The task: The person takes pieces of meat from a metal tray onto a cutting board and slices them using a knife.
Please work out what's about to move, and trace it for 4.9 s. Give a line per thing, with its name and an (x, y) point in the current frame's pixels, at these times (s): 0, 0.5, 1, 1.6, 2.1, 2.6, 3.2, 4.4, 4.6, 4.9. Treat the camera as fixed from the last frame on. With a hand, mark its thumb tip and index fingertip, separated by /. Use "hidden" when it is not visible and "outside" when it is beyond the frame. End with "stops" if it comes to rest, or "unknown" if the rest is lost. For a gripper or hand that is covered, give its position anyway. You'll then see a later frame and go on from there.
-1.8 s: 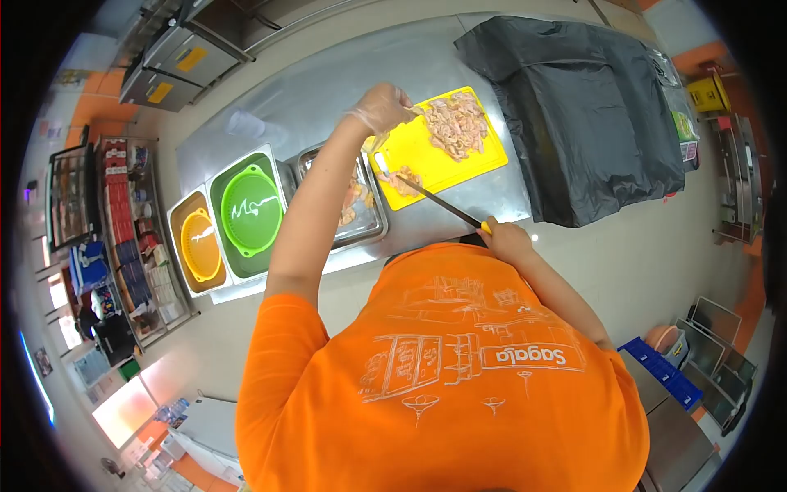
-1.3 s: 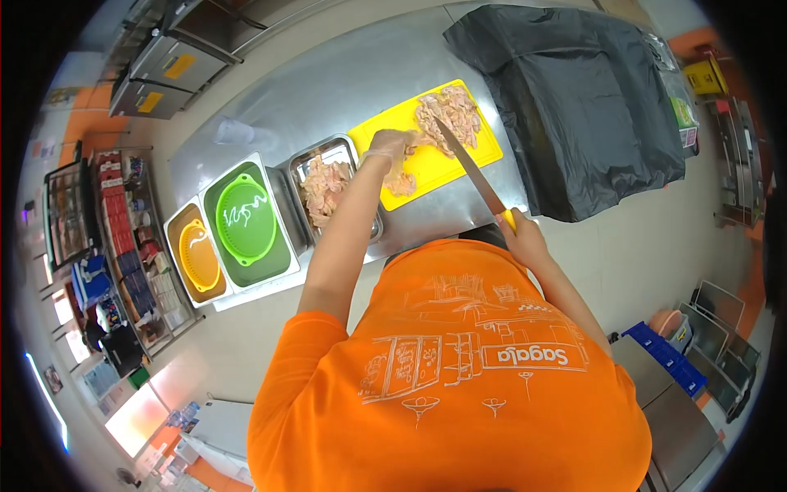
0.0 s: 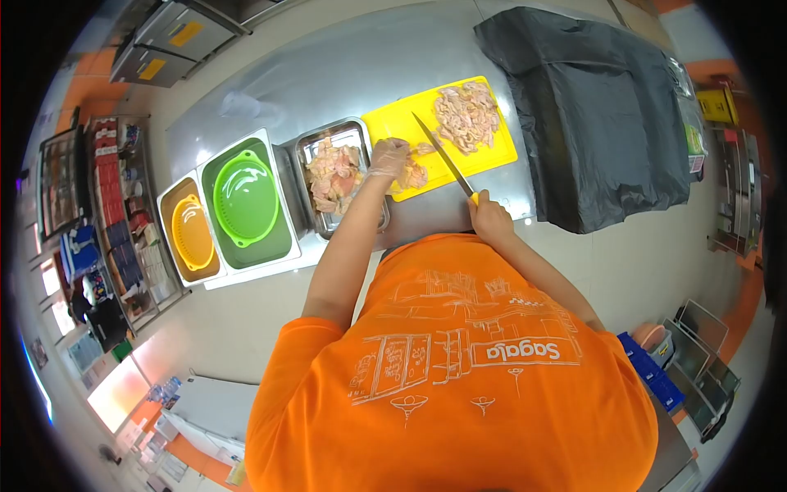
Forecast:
long knife with yellow handle: (451, 166) (430, 135) (460, 178) (464, 168) (467, 164) (468, 175) (438, 156) (461, 155) (473, 162) (456, 176)
pink piece of raw chicken: (412, 172) (415, 175) (421, 173) (413, 173) (428, 163) (424, 155) (420, 158) (422, 161) (434, 157) (426, 162)
left hand: (409, 147)/(408, 148) (424, 161)/(411, 160) (427, 145)/(419, 145) (415, 144)/(411, 134) (436, 155)/(431, 148) (421, 157)/(409, 160) (421, 162)/(409, 166) (425, 153)/(420, 147) (430, 154)/(421, 150) (417, 157)/(408, 155)
right hand: (469, 202)/(483, 202) (450, 171)/(462, 170) (481, 215)/(493, 214) (483, 209)/(495, 208) (485, 206)/(497, 205) (485, 216)/(496, 216) (456, 196)/(470, 197) (478, 195)/(488, 195) (488, 208)/(498, 208) (478, 214)/(491, 214)

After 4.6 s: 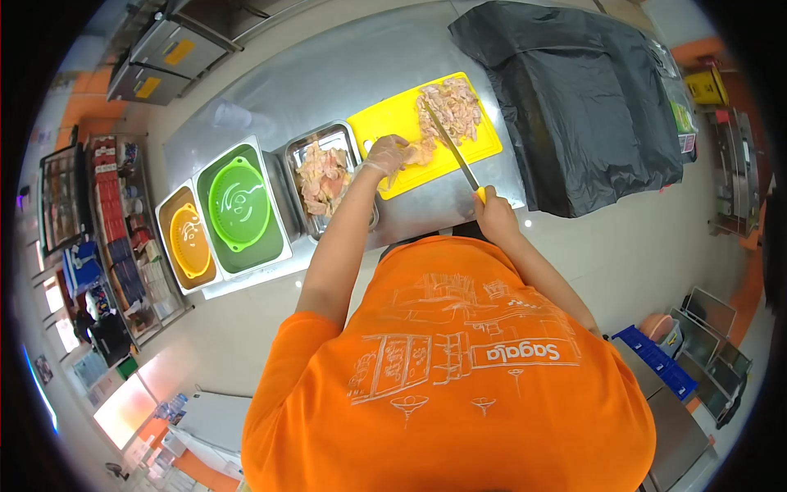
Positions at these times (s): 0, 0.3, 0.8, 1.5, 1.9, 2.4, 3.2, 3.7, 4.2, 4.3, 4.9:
long knife with yellow handle: (456, 154) (440, 169) (435, 163) (413, 142) (455, 159) (447, 158) (398, 141) (446, 164) (434, 172) stops
pink piece of raw chicken: (418, 153) (411, 158) (407, 158) (408, 159) (412, 156) (408, 145) (400, 151) (413, 148) (411, 156) (411, 156) (404, 157)
left hand: (414, 150)/(405, 147) (402, 155)/(393, 154) (395, 156)/(392, 158) (396, 153)/(394, 155) (412, 152)/(398, 158) (410, 143)/(407, 154) (400, 156)/(392, 165) (420, 143)/(415, 152) (413, 157)/(400, 165) (407, 156)/(399, 166) (406, 156)/(398, 170)
right hand: (475, 198)/(485, 198) (465, 205)/(478, 204) (465, 194)/(481, 193) (444, 173)/(459, 172) (479, 195)/(493, 197) (468, 199)/(481, 200) (424, 171)/(440, 170) (468, 203)/(481, 204) (461, 209)/(475, 209) (459, 209)/(474, 208) (462, 199)/(476, 197)

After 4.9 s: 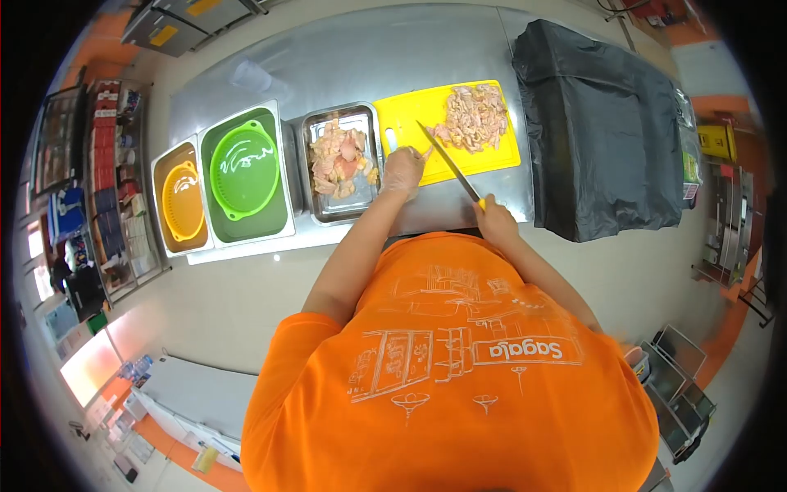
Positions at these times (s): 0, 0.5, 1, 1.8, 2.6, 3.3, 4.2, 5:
long knife with yellow handle: (454, 169) (448, 163) (474, 143) (475, 166) (458, 163) (453, 153) (461, 151) (483, 149)
left hand: (429, 152)/(418, 164) (416, 157)/(415, 151) (412, 163)/(415, 162) (347, 205)/(342, 207) (336, 183)/(329, 186) (328, 202)/(333, 201) (315, 158)/(306, 154) (414, 147)/(410, 150)
right hand: (476, 205)/(489, 205) (468, 203)/(482, 205) (494, 179)/(507, 183) (492, 205)/(506, 208) (475, 205)/(488, 208) (469, 197)/(483, 200) (481, 193)/(495, 196) (505, 192)/(515, 194)

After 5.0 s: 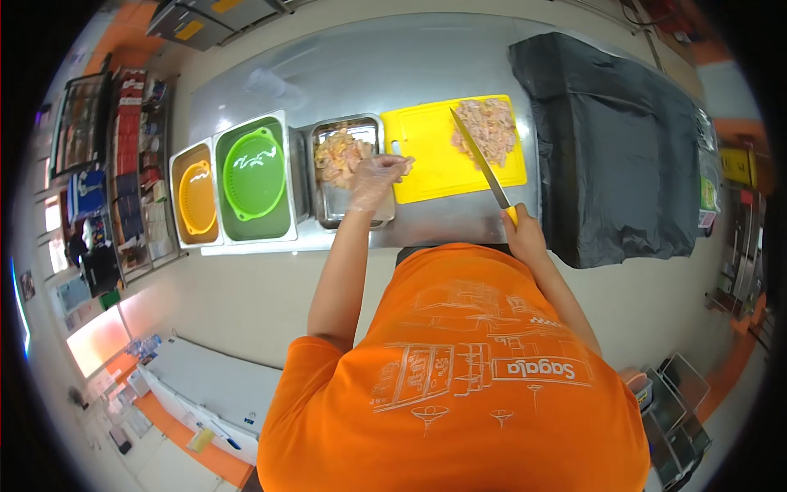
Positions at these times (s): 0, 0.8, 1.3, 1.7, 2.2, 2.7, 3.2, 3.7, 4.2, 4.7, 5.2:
long knife with yellow handle: (484, 167) (473, 179) (447, 155) (475, 172) (479, 176) (477, 177) (476, 169) (456, 124) (504, 128) (485, 191) (489, 185)
small strip of raw chicken: (405, 166) (451, 164) (446, 167) (451, 159) hidden hidden hidden hidden hidden hidden hidden
large flat piece of chicken skin: hidden hidden hidden hidden hidden hidden (330, 172) (400, 161) (433, 126) (441, 150) (434, 152)
left hand: (411, 163)/(408, 166) (442, 166)/(437, 170) (444, 167)/(438, 173) (454, 177)/(457, 165) (354, 162)/(351, 163) (369, 166)/(360, 168) (317, 165)/(317, 168) (387, 142)/(382, 134) (433, 114)/(434, 117) (447, 171)/(439, 164) (434, 160)/(428, 145)
right hand: (504, 213)/(515, 215) (491, 221)/(503, 226) (468, 193)/(483, 196) (492, 217)/(507, 220) (494, 216)/(510, 220) (490, 215)/(505, 219) (489, 211)/(503, 215) (459, 145)/(461, 150) (515, 176)/(525, 174) (498, 235)/(507, 238) (498, 231)/(508, 235)

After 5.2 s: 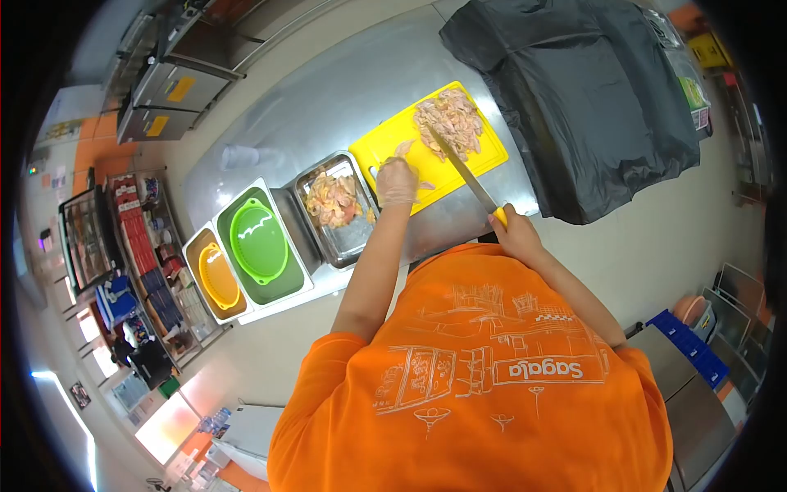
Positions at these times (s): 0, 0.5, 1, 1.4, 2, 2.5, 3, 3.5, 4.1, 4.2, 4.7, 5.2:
long knife with yellow handle: (469, 176) (469, 166) (457, 188) (466, 194) (466, 189) (470, 189) (469, 187) (471, 170) (455, 179) (457, 186) (470, 197) (435, 172)
large flat piece of chicken skin: (409, 164) (420, 157) (421, 173) (419, 178) (408, 170) (401, 172) (387, 177) (407, 173) (403, 178) (397, 181) (410, 170) (402, 171)
left hand: (412, 171)/(401, 159) (409, 156)/(410, 149) (414, 177)/(405, 179) (404, 191)/(401, 191) (392, 181)/(394, 176) (379, 187)/(379, 180) (373, 180)/(376, 168) (391, 183)/(389, 176) (381, 197)/(379, 199) (366, 192)/(356, 192) (398, 154)/(392, 157) (396, 173)/(390, 175)
right hand: (492, 217)/(504, 217) (494, 214)/(506, 214) (485, 224)/(500, 224) (500, 229)/(516, 226) (491, 224)/(507, 222) (496, 226)/(511, 225) (494, 224)/(508, 224) (495, 214)/(509, 214) (485, 216)/(501, 214) (488, 220)/(503, 217) (501, 231)/(517, 229) (470, 205)/(485, 202)

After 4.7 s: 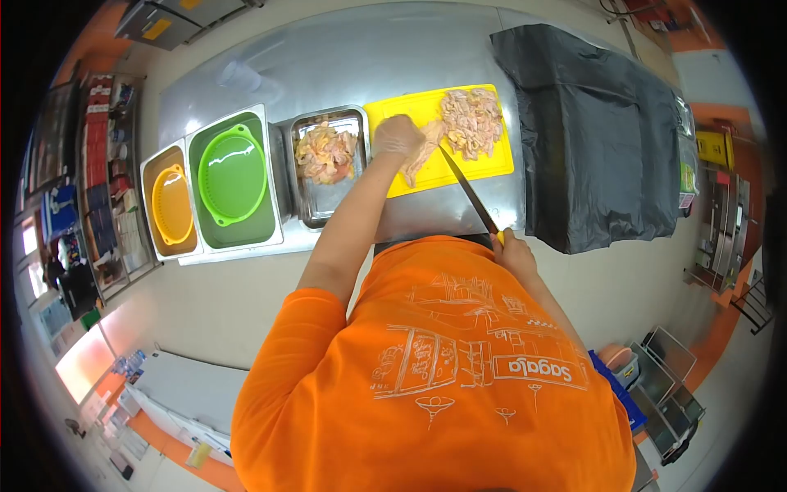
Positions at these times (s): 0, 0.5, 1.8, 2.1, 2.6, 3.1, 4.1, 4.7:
long knife with yellow handle: (472, 196) (451, 161) (446, 162) (442, 151) (427, 183) (428, 177) (414, 162) (447, 193)
large flat piece of chicken skin: (422, 150) (415, 148) (415, 160) (409, 162) (409, 161) (409, 160) (406, 163) (422, 173)
left hand: (417, 130)/(407, 131) (410, 148)/(401, 148) (420, 176)/(402, 154) (416, 185)/(396, 164) (407, 183)/(400, 180) (409, 176)/(401, 178) (410, 182)/(402, 186) (412, 184)/(404, 187)
right hand: (493, 237)/(506, 239) (476, 203)/(489, 205) (470, 199)/(485, 197) (463, 193)/(479, 193) (456, 220)/(472, 217) (457, 217)/(472, 214) (443, 198)/(459, 197) (468, 223)/(481, 223)

